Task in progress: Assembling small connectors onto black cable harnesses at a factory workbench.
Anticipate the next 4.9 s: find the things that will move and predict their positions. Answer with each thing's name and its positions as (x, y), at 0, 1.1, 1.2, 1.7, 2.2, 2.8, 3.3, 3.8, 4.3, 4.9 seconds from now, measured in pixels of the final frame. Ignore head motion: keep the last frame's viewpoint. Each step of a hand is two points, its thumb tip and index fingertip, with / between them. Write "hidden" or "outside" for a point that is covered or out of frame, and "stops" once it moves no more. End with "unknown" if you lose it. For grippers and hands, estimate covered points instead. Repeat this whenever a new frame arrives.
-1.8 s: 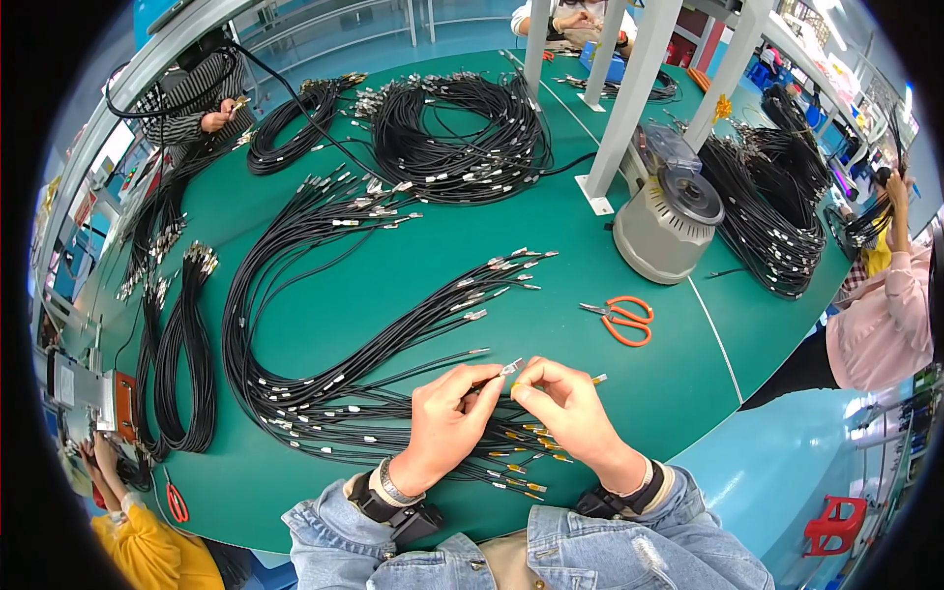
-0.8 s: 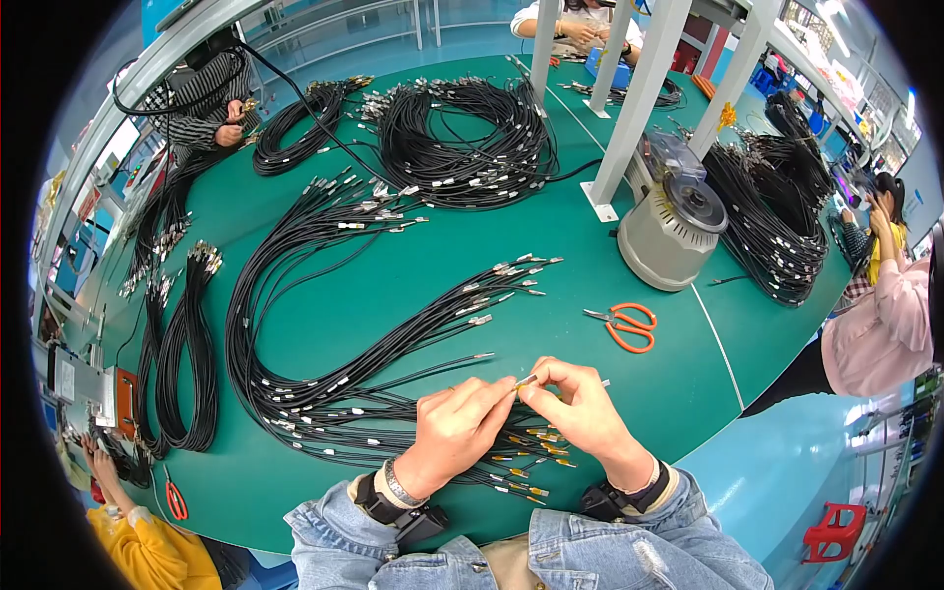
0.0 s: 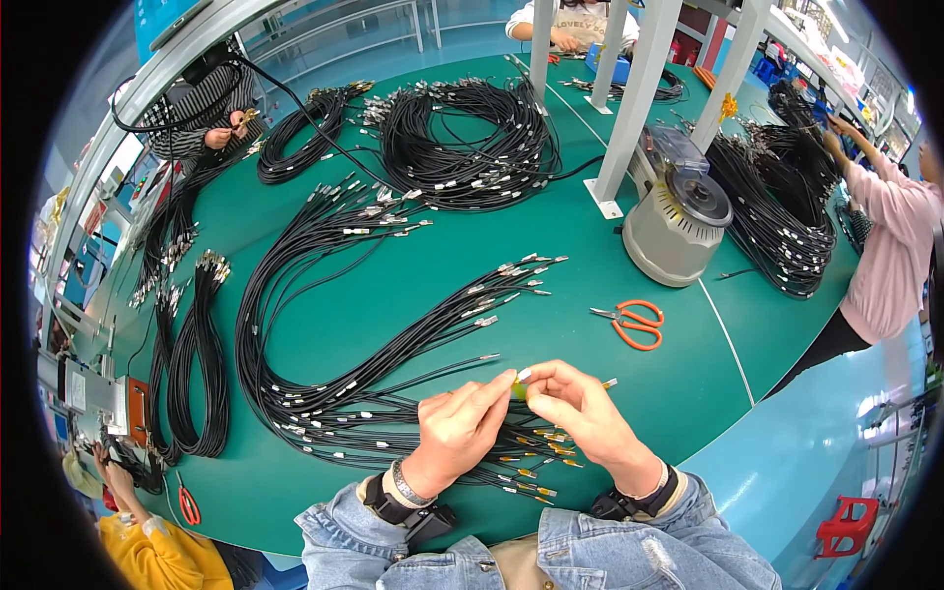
black cable with metal connector: (513, 386) (509, 388) (510, 388) (512, 395) (509, 403) (518, 399) (535, 412) hidden hidden hidden
small piece of yellow tape: (519, 389) (518, 385) (518, 386) (518, 392) (514, 401) (524, 396) (543, 411) hidden hidden hidden
left hand: (501, 391)/(509, 375) (503, 390)/(501, 393) (503, 390)/(502, 396) (502, 390)/(508, 412) (501, 396)/(502, 430) (527, 401)/(528, 401) (489, 367)/(478, 356) (469, 370)/(461, 366) (470, 375)/(461, 374) (469, 370)/(468, 371)
right hand: (530, 401)/(521, 393) (523, 398)/(522, 396) (522, 398)/(523, 395) (521, 402)/(523, 397) (518, 404)/(513, 398) (534, 392)/(527, 386) (556, 405)/(548, 398) (512, 504)/(500, 467) (509, 438)/(505, 429) (727, 255)/(721, 252)

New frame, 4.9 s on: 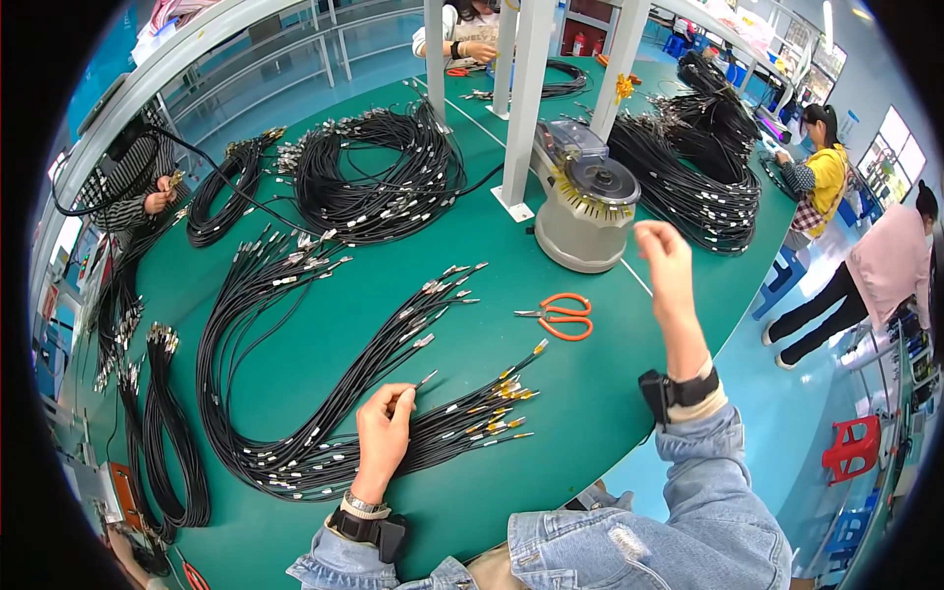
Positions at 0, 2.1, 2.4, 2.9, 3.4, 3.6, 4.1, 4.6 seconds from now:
black cable with metal connector: (420, 383) (426, 382) (418, 393) (416, 402) stops
small piece of yellow tape: hidden hidden (473, 367) (425, 400) stops
left hand: (411, 394)/(411, 395) (415, 395)/(412, 393) (413, 402)/(407, 397) (418, 409)/(412, 405) stops
right hand: (639, 232)/(634, 231) (635, 212)/(635, 216) (483, 375)/(485, 374) (431, 410)/(433, 409) stops

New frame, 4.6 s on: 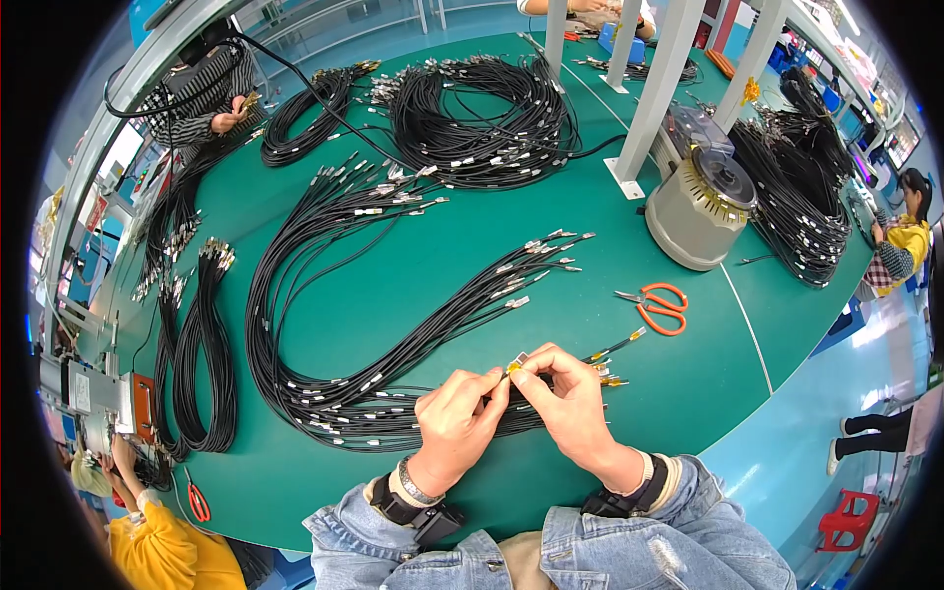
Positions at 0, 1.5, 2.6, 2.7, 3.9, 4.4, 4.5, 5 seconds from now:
black cable with metal connector: (506, 373) (503, 368) (504, 372) (503, 371) (500, 371) (522, 386) (523, 386) hidden
small piece of yellow tape: (513, 366) (509, 367) (510, 369) (510, 369) (506, 368) (527, 386) (529, 386) hidden
left hand: (501, 379)/(495, 376) (497, 377)/(491, 373) (496, 377)/(493, 381) (494, 378)/(492, 381) (490, 368)/(497, 387) (522, 395)/(516, 387) (518, 391)/(512, 382) (436, 343)/(427, 342)
right hand: (516, 378)/(519, 379) (513, 379)/(509, 376) (514, 376)/(507, 378) (513, 375)/(507, 379) (515, 373)/(506, 358) (538, 389)/(529, 381) (544, 386)/(535, 381) (564, 370)/(554, 365)

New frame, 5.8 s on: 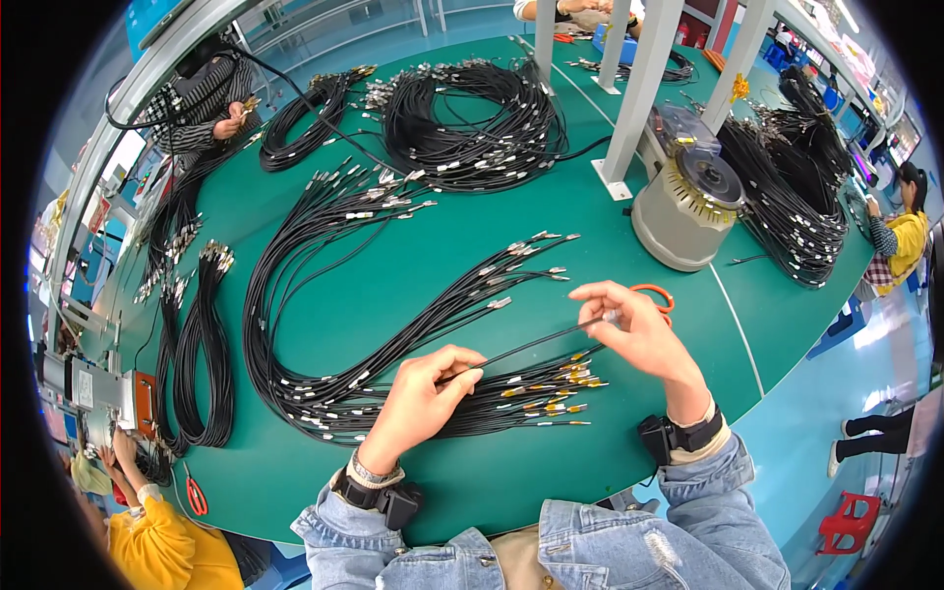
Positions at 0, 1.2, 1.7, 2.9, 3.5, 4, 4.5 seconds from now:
black cable with metal connector: (588, 323) (605, 343) (606, 345) (594, 343) (594, 346) (606, 341) (587, 346)
left hand: (476, 375)/(478, 363) (585, 358)/(584, 348) (586, 359)/(587, 349) (590, 352)/(586, 345) (590, 356)/(588, 350) (586, 356)/(600, 340) (588, 360)/(585, 341)
right hand: (589, 323)/(575, 301) (748, 237)/(740, 234) (745, 199)/(740, 204) (602, 352)/(605, 350) (599, 351)/(603, 351) (600, 355)/(603, 355) (601, 356)/(596, 353)

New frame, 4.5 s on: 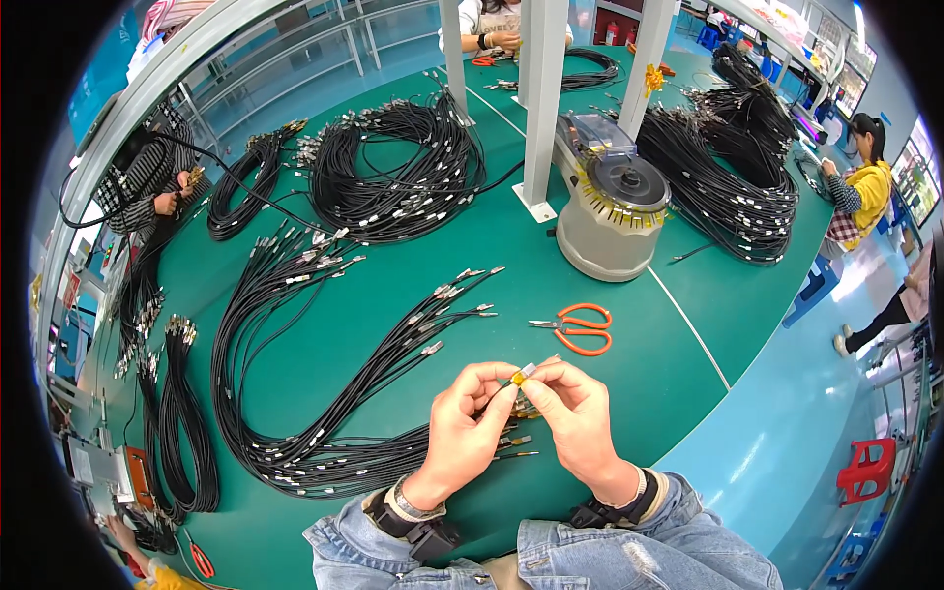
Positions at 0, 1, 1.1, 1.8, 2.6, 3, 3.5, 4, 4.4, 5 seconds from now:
black cable with metal connector: (513, 381) (516, 386) (517, 386) (513, 391) (519, 385) (531, 388) (539, 373) (536, 381) stops
black cable with metal connector: (428, 350) (428, 350) (428, 350) (428, 350) (428, 350) (428, 350) (435, 355) (439, 379) (449, 412) (444, 471)
small piece of yellow tape: (518, 379) (524, 380) (524, 380) (519, 387) (523, 384) (539, 386) (548, 367) stops
left hand: (516, 394)/(511, 376) (511, 391)/(503, 391) (511, 392)/(505, 393) (506, 389)/(515, 410) (518, 392)/(515, 387) (503, 399)/(499, 390) (412, 374)/(404, 373) (429, 393)/(425, 386) (443, 416)/(428, 412) (444, 473)/(421, 468)
right hand: (528, 388)/(523, 386) (529, 388)/(527, 386) (529, 387)/(527, 385) (522, 390)/(517, 384) (533, 385)/(522, 374) (547, 383)/(538, 377) (561, 365)/(557, 362) (562, 326)/(557, 328) (585, 330)/(579, 313) (571, 358)/(549, 317)

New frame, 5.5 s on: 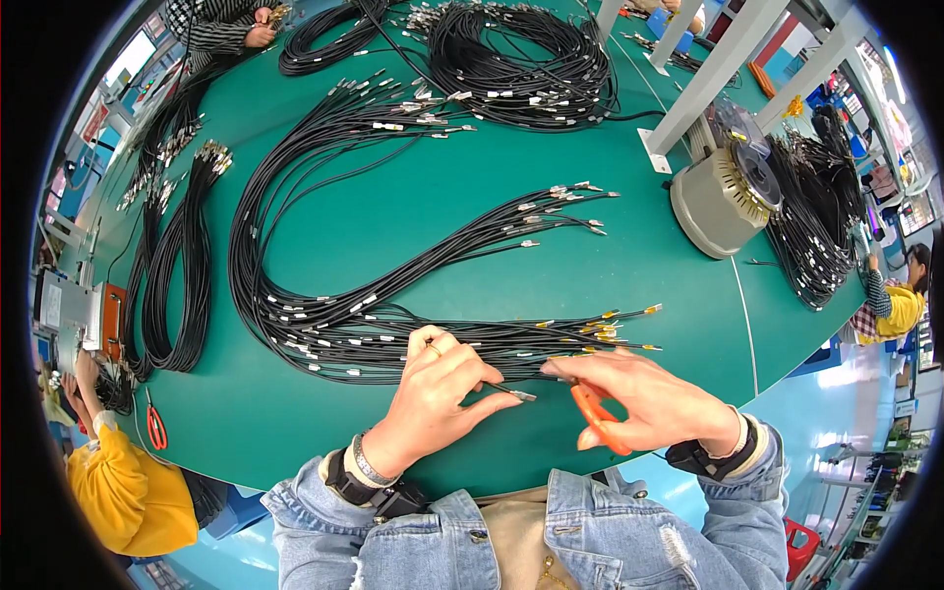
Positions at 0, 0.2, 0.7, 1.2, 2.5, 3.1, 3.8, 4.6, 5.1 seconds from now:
orange-handled scissors: (588, 406) (567, 404) (590, 402) (563, 415) (559, 412) (557, 411) (558, 410) (671, 276) (675, 275)
black cable with metal connector: (516, 394) (503, 418) (523, 393) (517, 399) (517, 401) (515, 400) (517, 401) (533, 372) (529, 302)
left hand: (511, 401)/(493, 386) (505, 399)/(488, 382) (506, 403)/(494, 386) (509, 412)/(487, 390) (511, 413)/(482, 397) (509, 413)/(485, 396) (510, 414)/(483, 395) (512, 379)/(511, 363) (503, 315)/(509, 298)
right hand: (577, 437)/(556, 367) (566, 425)/(546, 373) (577, 412)/(560, 373) (565, 422)/(545, 391) (564, 420)/(543, 392) (562, 417)/(542, 393) (564, 418)/(547, 396) (669, 284)/(662, 260) (752, 233)/(750, 228)

